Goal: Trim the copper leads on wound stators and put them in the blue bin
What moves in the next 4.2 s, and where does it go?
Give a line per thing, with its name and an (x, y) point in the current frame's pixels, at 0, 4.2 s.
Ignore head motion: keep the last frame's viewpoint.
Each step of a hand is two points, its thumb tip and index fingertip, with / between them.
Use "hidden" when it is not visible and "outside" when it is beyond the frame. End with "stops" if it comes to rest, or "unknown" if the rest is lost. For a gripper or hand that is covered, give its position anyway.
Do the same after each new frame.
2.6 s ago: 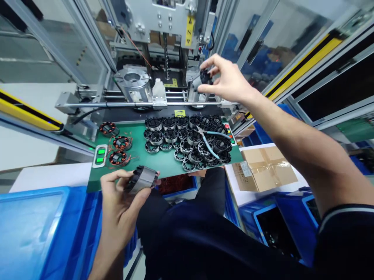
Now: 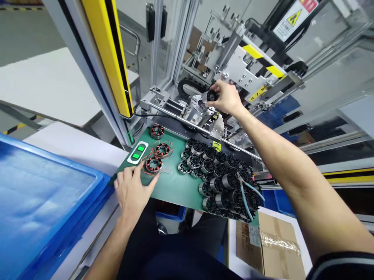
unwound steel stator with black insulator: (213, 96) (276, 195)
copper-wound stator: (153, 165) outside
left hand: (156, 173)/(142, 163) outside
right hand: (205, 104)/(212, 90) outside

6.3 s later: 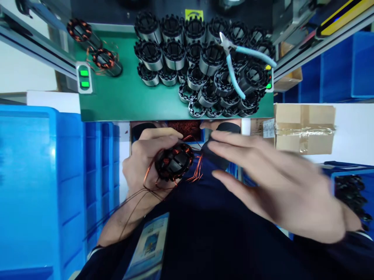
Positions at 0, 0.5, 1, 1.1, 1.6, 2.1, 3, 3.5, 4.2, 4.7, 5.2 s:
copper-wound stator: (174, 162) (164, 159) (176, 156) (176, 160) (165, 156) (169, 161) (173, 181) (169, 180) (172, 175) (183, 180) (174, 181)
left hand: (191, 164)/(180, 142) (205, 176)/(181, 144) (201, 170)/(176, 140) (202, 173)/(177, 141) (172, 164)/(185, 144) (196, 175)/(183, 151) (203, 189)/(181, 161) (206, 192)/(176, 164) (192, 179)/(182, 161) (196, 179)/(191, 164) (173, 175)/(191, 185)
right hand: (220, 174)/(208, 147) (204, 183)/(204, 182) (200, 170)/(200, 152) (197, 163)/(198, 157) (193, 185)/(194, 178) (191, 173)/(192, 176) (231, 144)/(230, 134) (207, 169)/(203, 169) (205, 157)/(204, 152) (194, 167)/(175, 149) (193, 181)/(203, 193)

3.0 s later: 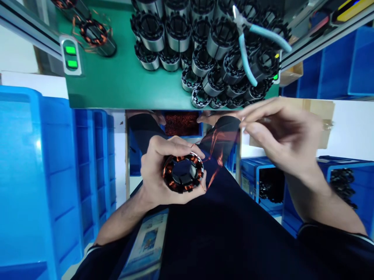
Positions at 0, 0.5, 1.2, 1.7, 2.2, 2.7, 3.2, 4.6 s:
copper-wound stator: (183, 172) (179, 172) (179, 168) (192, 172) (182, 175) (183, 173) (202, 167) (34, 139)
copper-wound stator: (98, 37) (98, 37) (98, 37) (98, 37) (98, 37) (98, 37) (98, 37) (103, 122)
left hand: (213, 181)/(196, 149) (220, 184)/(189, 153) (199, 171)/(191, 151) (203, 171)/(201, 154) (184, 165)/(198, 178) (196, 184)/(197, 154) (206, 171)/(215, 171) (103, 144)/(84, 131)
right hand: (247, 133)/(247, 122) (216, 161)/(211, 161) (215, 148)/(213, 143) (203, 158)/(183, 137) (206, 172)/(216, 185) (198, 175)/(213, 180) (236, 169)/(230, 166) (107, 140)/(122, 133)

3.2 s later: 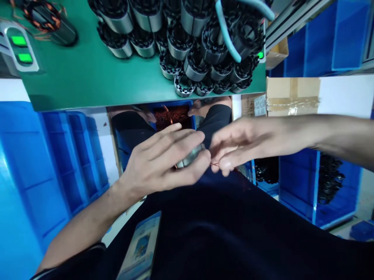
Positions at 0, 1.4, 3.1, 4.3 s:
copper-wound stator: (188, 156) (56, 145) (65, 70) (65, 70)
copper-wound stator: (53, 23) (32, 119) (114, 129) hidden
left hand: (196, 161)/(205, 159) (77, 148)/(51, 135) (167, 160)/(160, 122) unknown
right hand: (224, 153)/(219, 152) (76, 141)/(96, 132) (179, 151)/(156, 105) (178, 153)/(179, 133)

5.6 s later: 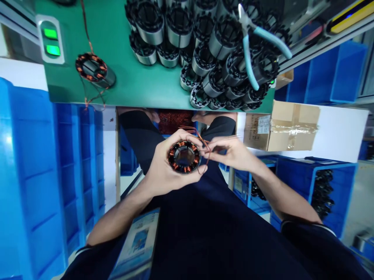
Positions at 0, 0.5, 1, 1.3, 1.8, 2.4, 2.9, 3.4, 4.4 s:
copper-wound stator: (184, 156) (194, 189) (184, 170) (175, 172) (190, 178) (196, 170) (194, 192) (197, 160) (188, 174)
left hand: (209, 171)/(202, 149) (212, 202)/(213, 157) (220, 189)/(194, 145) (209, 179)/(189, 151) (208, 184)/(205, 161) (205, 165)/(208, 156) (221, 205)/(211, 166) (201, 177)/(187, 157) (197, 187)/(204, 168)
right hand: (206, 160)/(204, 155) (228, 168)/(226, 160) (243, 194)/(229, 161) (218, 162)/(211, 161) (214, 172)/(214, 165) (213, 168)/(192, 132) (231, 190)/(231, 195) (216, 162)/(222, 169) (228, 179)/(241, 187)

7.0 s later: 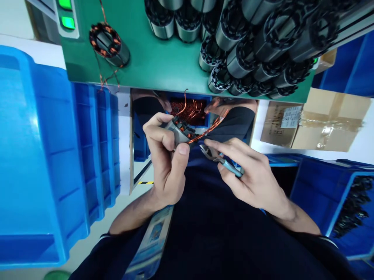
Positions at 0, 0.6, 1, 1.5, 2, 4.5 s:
copper-wound stator: (179, 134) (176, 139) (176, 134) (184, 130) (176, 134) (187, 141)
wire cutters with light blue handles: (221, 159) (213, 159) (198, 141) (192, 128) (189, 121) (218, 151)
left hand: (182, 145)/(175, 146) (185, 152)/(174, 154) (180, 137)/(174, 142) (179, 122)/(176, 124) (186, 141)/(177, 136) (192, 155)/(189, 125)
right hand: (223, 167)/(208, 143) (215, 164)/(198, 140) (193, 146)/(188, 136) (186, 125)/(188, 133) (185, 135)/(181, 132) (221, 152)/(200, 131)

